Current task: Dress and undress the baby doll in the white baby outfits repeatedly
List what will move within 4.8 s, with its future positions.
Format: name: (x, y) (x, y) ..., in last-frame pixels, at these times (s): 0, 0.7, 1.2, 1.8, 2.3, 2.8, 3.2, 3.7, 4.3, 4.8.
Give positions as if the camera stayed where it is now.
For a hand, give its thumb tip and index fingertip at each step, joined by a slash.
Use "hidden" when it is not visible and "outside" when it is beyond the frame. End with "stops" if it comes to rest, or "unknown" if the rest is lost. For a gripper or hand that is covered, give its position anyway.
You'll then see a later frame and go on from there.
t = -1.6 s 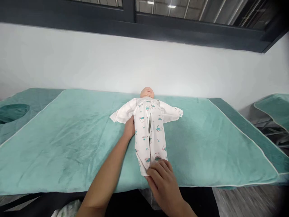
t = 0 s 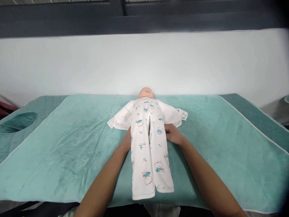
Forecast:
white printed baby pants: (149, 146) (150, 152) (153, 164) stops
white printed baby shirt: (147, 112) (147, 115) (148, 120) (148, 120) (147, 121) (148, 121) stops
left hand: (143, 133)/(140, 123) (143, 138)/(144, 133) (140, 148)/(139, 149) (117, 125)/(114, 122) (116, 125)/(115, 125) (120, 122)/(121, 121) (161, 135)/(163, 138) (146, 146)/(146, 136) (114, 129)/(111, 122) (108, 130)/(106, 126)
right hand: (160, 134)/(157, 135) (159, 136)/(155, 133) (169, 148)/(165, 154) (177, 125)/(178, 123) (168, 118)/(167, 119) (168, 113)/(167, 115) (163, 116)/(163, 118) (160, 116)/(163, 122) (166, 115)/(166, 119) (187, 114)/(188, 118)

